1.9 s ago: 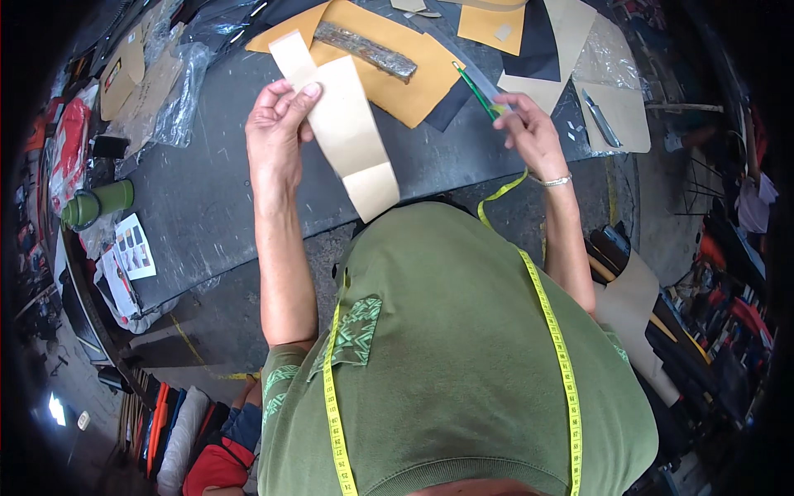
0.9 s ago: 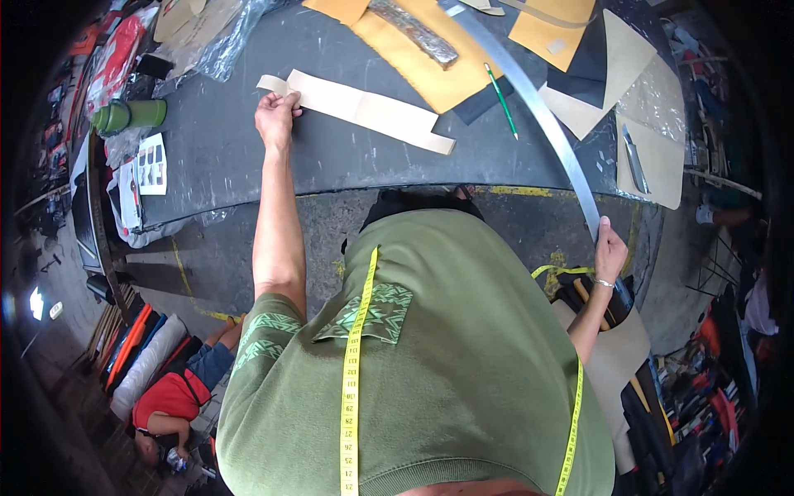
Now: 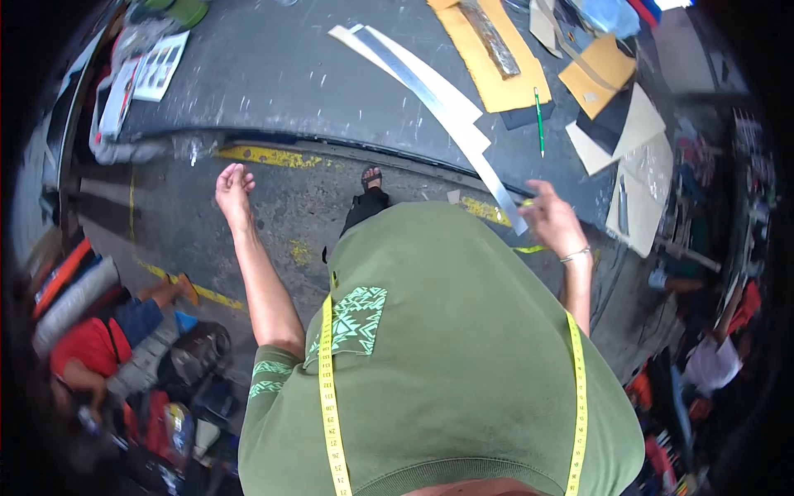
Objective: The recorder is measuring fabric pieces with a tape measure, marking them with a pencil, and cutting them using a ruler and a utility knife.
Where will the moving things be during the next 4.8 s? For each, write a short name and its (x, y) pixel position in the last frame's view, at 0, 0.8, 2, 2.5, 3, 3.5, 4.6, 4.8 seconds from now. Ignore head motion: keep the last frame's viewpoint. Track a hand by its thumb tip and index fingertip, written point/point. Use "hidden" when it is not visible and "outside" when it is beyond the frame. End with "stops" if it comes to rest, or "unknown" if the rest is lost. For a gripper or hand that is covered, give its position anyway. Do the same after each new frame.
yellow tape measure: (574, 335) (370, 365) (296, 394) (292, 421) (304, 454) (301, 465) (305, 469) (308, 469)
black backpack: hidden outside outside outside (295, 495) stops
left hand: (242, 163)/(237, 162) (365, 363)/(363, 361) (301, 468)/(298, 468) (295, 467)/(292, 465) (304, 476)/(300, 477) (302, 492)/(308, 492) (289, 490)/(293, 487) (293, 491)/(293, 486)
right hand: (536, 211)/(530, 193) (375, 361)/(376, 360) (252, 401)/(253, 400) (284, 463)/(284, 452) (285, 464)/(283, 460) (283, 468)/(280, 467) stops

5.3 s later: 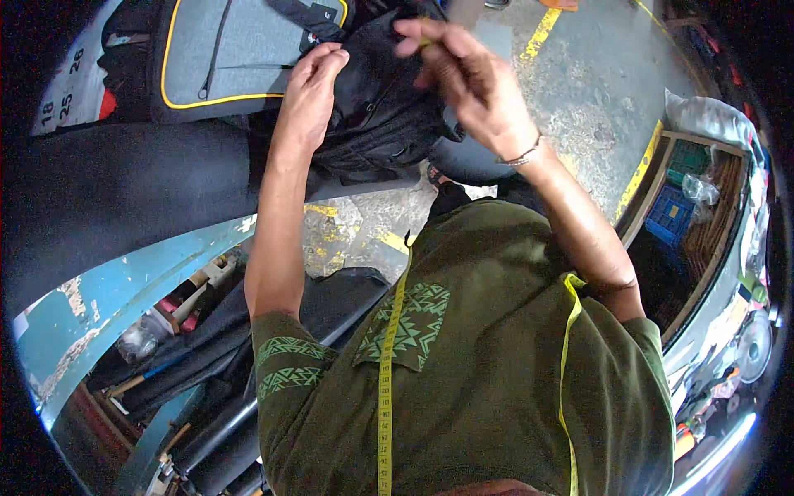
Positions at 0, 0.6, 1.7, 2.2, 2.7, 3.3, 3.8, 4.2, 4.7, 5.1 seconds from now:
yellow tape measure: (572, 283) (570, 276) (567, 281) (568, 279) (541, 273) (540, 269) (524, 259) stops
black backpack: (375, 105) (376, 108) (379, 81) (363, 87) (358, 82) (370, 77) (367, 89) (367, 92) (367, 98) (366, 99)
left hand: (345, 50)/(350, 48) (381, 52)/(376, 54) (380, 6)/(368, 16) (379, 3)/(367, 14) outside/(373, 0) (374, 17)/(362, 17) (362, 30)/(354, 27) (367, 40)/(358, 37) (363, 45)/(363, 39) (371, 49)/(370, 45)
right hand: (432, 56)/(421, 36) (420, 87)/(409, 79) (394, 168)/(381, 161) (409, 116)/(397, 104) (385, 104)/(383, 88) (378, 116)/(379, 107) (388, 46)/(393, 49) (395, 39)/(387, 53) (380, 53)/(381, 62) (380, 50)/(380, 60)

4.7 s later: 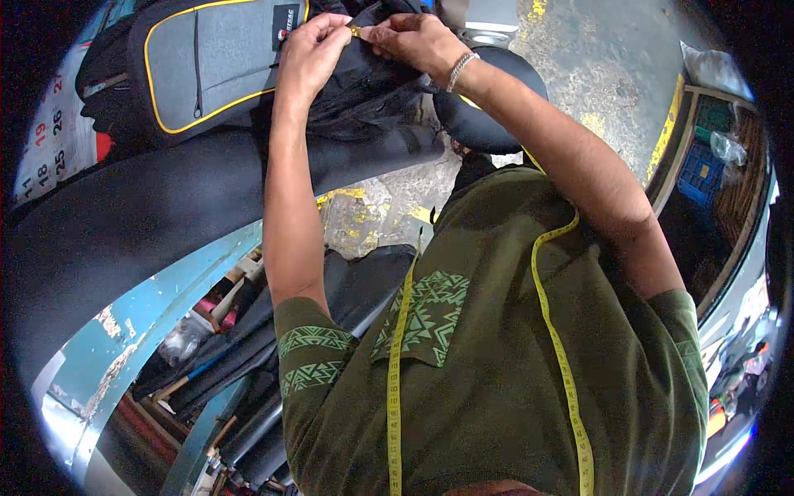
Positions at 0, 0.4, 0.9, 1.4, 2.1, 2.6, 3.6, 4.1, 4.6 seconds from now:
left hand: (350, 29)/(350, 23) (358, 31)/(358, 27) (363, 37)/(358, 32) (358, 33)/(353, 31) (331, 20)/(335, 19) stops
right hand: (369, 33)/(373, 42) (369, 30)/(373, 40) (371, 31)/(372, 38) (367, 36)/(376, 48) (385, 53)/(389, 48) (385, 53)/(391, 44) (393, 49)/(400, 41) (389, 51)/(398, 41) (395, 52)/(405, 42)

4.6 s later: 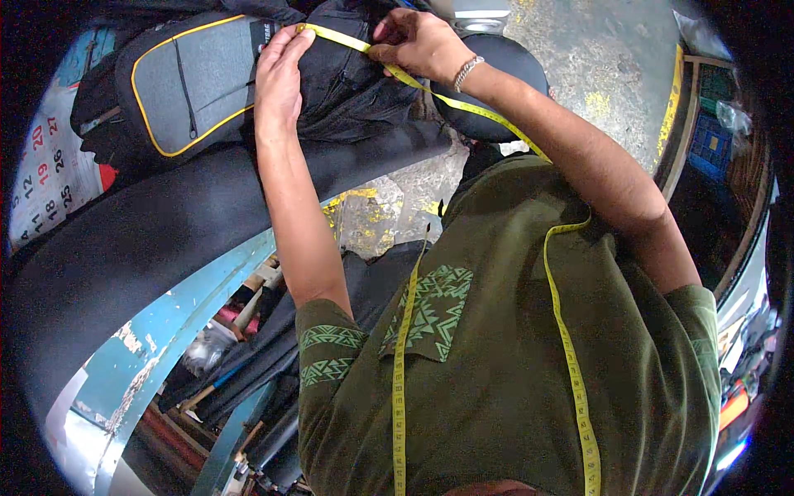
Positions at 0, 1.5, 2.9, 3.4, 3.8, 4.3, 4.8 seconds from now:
beige paper pattern strip: hidden hidden (720, 329) (720, 329) (721, 323) (717, 323) (731, 312)
yellow tape measure: (556, 229) (540, 251) (611, 291) (650, 315) (645, 353) (650, 372) (696, 390)
left hand: (311, 31)/(315, 25) (320, 31)/(324, 25) (685, 245)/(686, 237) (711, 305)/(712, 304) (720, 314)/(723, 315) (720, 312)/(723, 315) (735, 303)/(731, 304)
right hand: (378, 52)/(388, 40) (373, 52)/(373, 55) (642, 335)/(640, 333) (659, 357)/(657, 358) (665, 348)/(664, 351) (658, 381)/(657, 383) (716, 367)/(714, 364)

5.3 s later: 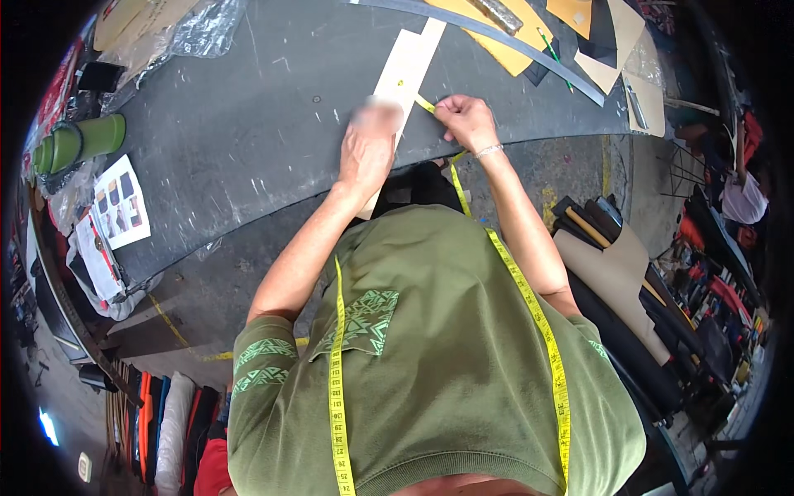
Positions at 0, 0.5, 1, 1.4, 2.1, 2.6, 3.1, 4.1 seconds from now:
yellow tape measure: (506, 258) (509, 260) (508, 271) (511, 257) (507, 261) (500, 258) (501, 257) (528, 286)
right hand: (436, 110)/(438, 114) (437, 102)/(440, 98) (443, 105)/(446, 103) (443, 108)/(444, 106) (444, 107)/(446, 106) (444, 107)/(447, 105) (443, 108)/(447, 105) (588, 120)/(582, 80)

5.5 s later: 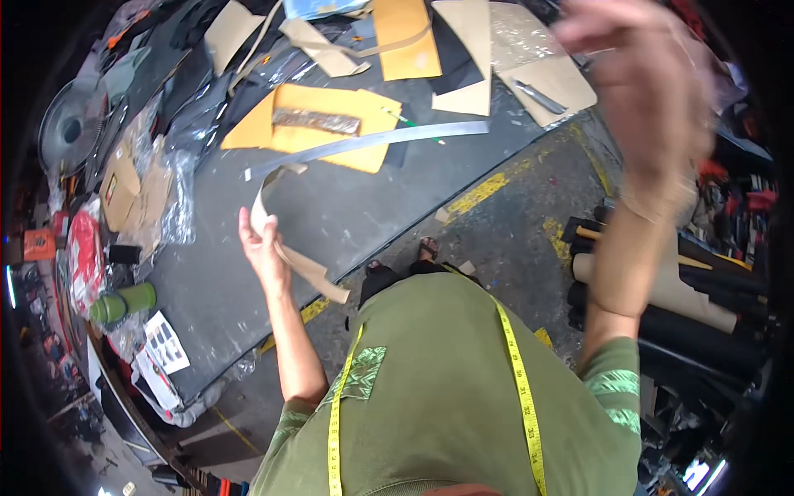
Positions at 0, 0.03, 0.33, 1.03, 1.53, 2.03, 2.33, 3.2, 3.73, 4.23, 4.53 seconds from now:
beige paper pattern strip: (275, 242) (275, 239) (243, 222) (454, 90) (667, 261) (640, 327) (620, 323) (633, 314) (648, 228) (658, 228) (659, 228)
utility knife: (540, 97) (540, 97) (544, 101) (582, 132) (659, 279) (638, 345) (628, 336) (632, 323) (642, 247) (644, 238) (644, 236)
large beige cut-out sheet: (670, 279) (670, 279) (670, 279) (670, 279) (670, 279) (670, 279) (690, 277) (654, 272) (662, 269) stops
left hand: (275, 220)/(241, 211) (270, 220)/(243, 209) (228, 212)/(225, 197) (440, 91)/(434, 89) (670, 258)/(670, 254) (676, 264)/(674, 259) (667, 260)/(672, 255) (647, 218)/(640, 212) (665, 230)/(657, 223) (662, 223)/(662, 217) (664, 218)/(665, 214)
right hand: (598, 76)/(560, 52) (549, 69)/(524, 58) (524, 98)/(519, 86) (582, 146)/(586, 138) (660, 272)/(660, 272) (639, 334)/(634, 335) (621, 330)/(619, 331) (635, 327)/(634, 326) (652, 243)/(648, 245) (653, 239)/(651, 240) (652, 234)/(650, 233)

